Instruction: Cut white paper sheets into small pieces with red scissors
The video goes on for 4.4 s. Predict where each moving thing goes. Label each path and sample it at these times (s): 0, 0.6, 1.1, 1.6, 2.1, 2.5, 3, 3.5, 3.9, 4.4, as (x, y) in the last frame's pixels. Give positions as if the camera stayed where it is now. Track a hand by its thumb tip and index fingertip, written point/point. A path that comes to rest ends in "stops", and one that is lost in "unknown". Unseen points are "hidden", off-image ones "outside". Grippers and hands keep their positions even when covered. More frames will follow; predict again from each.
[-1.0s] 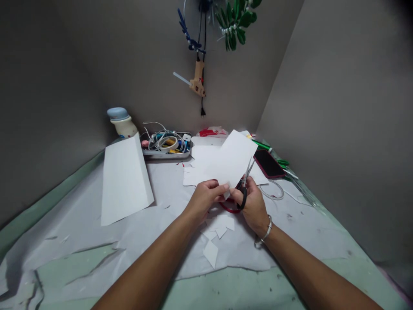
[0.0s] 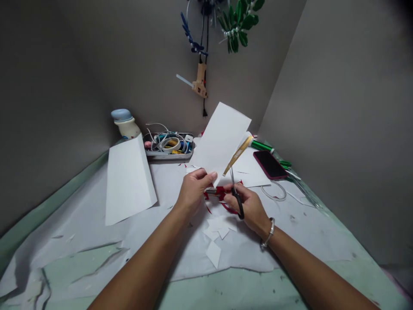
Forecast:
black-handled scissors: (236, 193) (231, 197) (231, 197) (231, 197) (230, 196) (234, 191) (252, 197) (258, 200) (258, 200) (253, 200)
white paper strip: (221, 141) (223, 142) (226, 144) (226, 145) (224, 145) (224, 146) (234, 151) (259, 164) (258, 167) (244, 170)
small paper diamond template: (216, 180) (217, 180) (217, 181) (217, 181) (217, 181) (216, 180) (218, 184) (224, 194) stops
left hand: (217, 175)/(211, 184) (217, 175)/(208, 185) (219, 176)/(209, 185) (219, 176)/(210, 184) (219, 176)/(208, 182) (217, 176)/(207, 181) (221, 183)/(213, 184) (229, 193)/(227, 191) (227, 195)/(225, 193) (227, 197)/(226, 195)
right hand: (224, 197)/(224, 191) (221, 204)/(221, 201) (222, 204)/(220, 201) (221, 203)/(221, 203) (221, 202)/(222, 205) (226, 200)/(228, 203) (244, 207)/(247, 213) (251, 212)/(248, 210) (252, 214)/(251, 211) (251, 217)/(247, 202)

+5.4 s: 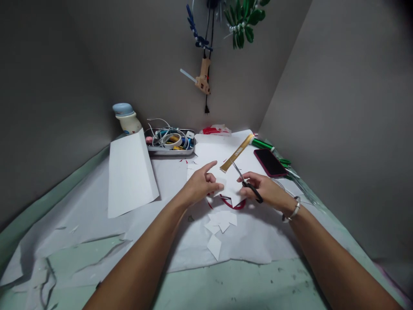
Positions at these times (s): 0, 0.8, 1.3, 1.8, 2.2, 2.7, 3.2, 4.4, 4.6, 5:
black-handled scissors: (246, 183) (253, 172) (253, 175) (251, 175) (257, 189) (255, 191) (255, 192) (257, 193) (257, 190) (246, 187)
small paper diamond template: hidden (235, 181) (235, 182) (233, 180) (229, 177) (230, 180) (232, 180) (232, 182) (232, 185) (233, 191)
left hand: (224, 188)/(218, 163) (198, 156)/(208, 157) (239, 185)/(236, 184) (238, 183)/(233, 183) (234, 181)/(229, 181) (235, 185)/(232, 183) (236, 187)/(233, 184) (235, 187)/(231, 187) (235, 188)/(232, 188) (235, 195)/(234, 196)
right hand: (239, 193)/(238, 185) (242, 182)/(243, 174) (240, 184)/(244, 175) (240, 182)/(243, 173) (254, 204)/(251, 193) (251, 205)/(247, 194) (250, 207)/(247, 195) (253, 204)/(252, 202) (252, 200)/(252, 196) (241, 194)/(236, 185)

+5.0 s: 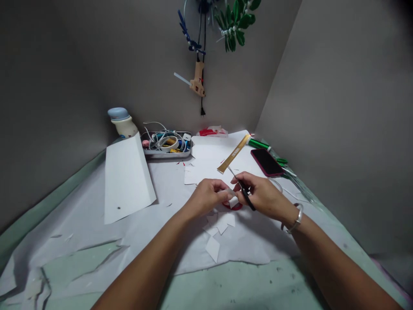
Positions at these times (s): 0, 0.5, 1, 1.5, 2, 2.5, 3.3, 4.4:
black-handled scissors: (243, 189) (248, 175) (248, 177) (248, 177) (253, 186) (253, 190) stops
small paper diamond template: (230, 193) (231, 181) (231, 180) (232, 180) (229, 181) stops
left hand: (232, 196)/(232, 197) (236, 191)/(234, 185) (235, 184)/(230, 188) (236, 185)/(236, 186) (232, 181)/(230, 185) (233, 183)/(230, 187) stops
right hand: (238, 195)/(233, 187) (239, 185)/(239, 177) (236, 183)/(238, 174) (234, 184)/(239, 174) (247, 197)/(245, 187) (250, 205)/(246, 195) stops

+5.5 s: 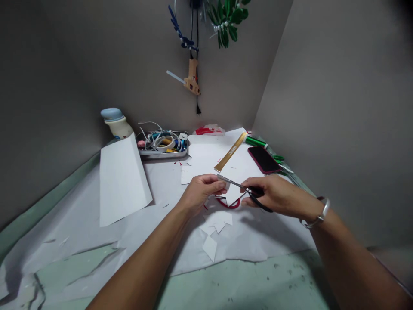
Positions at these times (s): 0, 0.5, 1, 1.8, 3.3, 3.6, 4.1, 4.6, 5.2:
black-handled scissors: (248, 189) (248, 190) (248, 190) (251, 179) (244, 174) (243, 174) (250, 188) (250, 190) (249, 192)
left hand: (227, 184)/(224, 187) (228, 184)/(225, 188) (227, 184)/(224, 190) (230, 187)/(228, 192) (234, 189)/(232, 184) (233, 186)/(229, 186) (227, 187)/(224, 188) (228, 191)/(225, 191) (229, 192)/(225, 192)
right hand: (244, 204)/(242, 195) (244, 202)/(242, 197) (245, 203)/(244, 199) (241, 190)/(241, 185) (233, 182)/(235, 172) (232, 181)/(235, 172) (249, 204)/(244, 191) (249, 205)/(243, 194) (249, 207)/(242, 195)

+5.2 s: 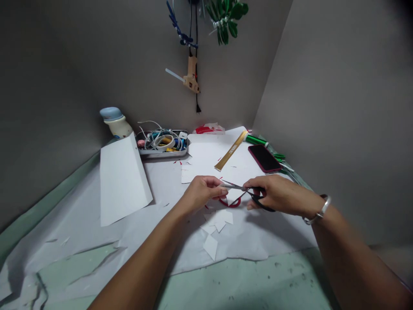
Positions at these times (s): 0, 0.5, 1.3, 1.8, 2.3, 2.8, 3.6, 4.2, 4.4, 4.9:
black-handled scissors: (250, 191) (249, 190) (251, 191) (252, 192) (240, 183) (246, 176) (253, 170) (252, 179) (241, 183) (239, 182)
white paper strip: (232, 191) (232, 191) (232, 191) (232, 191) (232, 191) (232, 191) (224, 176) (219, 149) (233, 154) (242, 154)
small paper diamond template: (224, 187) (224, 186) (225, 187) (226, 188) (226, 192) (240, 184) (237, 174) (229, 176) (225, 177) (227, 181)
small white paper diamond: hidden hidden hidden hidden (226, 192) (226, 219) stops
left hand: (229, 191)/(225, 191) (230, 191)/(226, 190) (228, 191)/(224, 191) (228, 192)/(224, 193) (231, 196)/(227, 196) (230, 215)/(223, 216) (218, 187)/(210, 178) (211, 171)/(211, 170) (222, 177)/(224, 174) (227, 180)/(228, 178)
right hand: (249, 206)/(243, 194) (250, 204)/(243, 195) (252, 202)/(247, 199) (252, 203)/(249, 200) (233, 192)/(232, 184) (240, 186)/(238, 180) (243, 175)/(244, 169) (237, 179)/(242, 174) (232, 182)/(234, 177) (232, 182)/(233, 175)

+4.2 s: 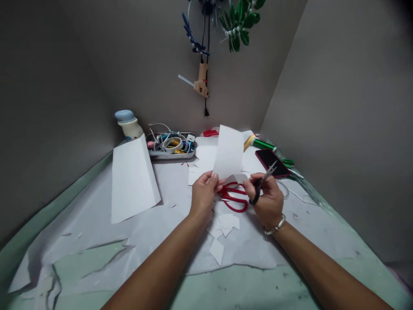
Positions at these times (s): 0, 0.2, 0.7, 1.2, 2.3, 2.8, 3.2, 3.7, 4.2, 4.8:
black-handled scissors: (261, 183) (249, 187) (248, 186) (266, 179) (260, 177) stops
white paper strip: (229, 152) (242, 158) (251, 158) (242, 153) (242, 150) (242, 157) (239, 154) (237, 151) stops
small paper diamond template: (237, 179) (234, 181) (235, 184) (229, 178) (235, 179) (238, 182) stops
left hand: (219, 174)/(219, 173) (230, 180)/(232, 177) (235, 183)/(236, 182) (226, 176)/(227, 176) (233, 180)/(234, 181) (236, 182)/(236, 184) (233, 179)/(231, 182) (234, 180)/(233, 182) (238, 183)/(238, 183) (235, 182)/(234, 184)
right hand: (246, 183)/(251, 178) (240, 186)/(243, 181) (241, 186)/(242, 179) (250, 177)/(261, 169) (243, 180)/(250, 172) (246, 180)/(251, 173) (251, 177)/(254, 171) (242, 181)/(247, 177) (244, 180)/(249, 177) (245, 182)/(248, 180)

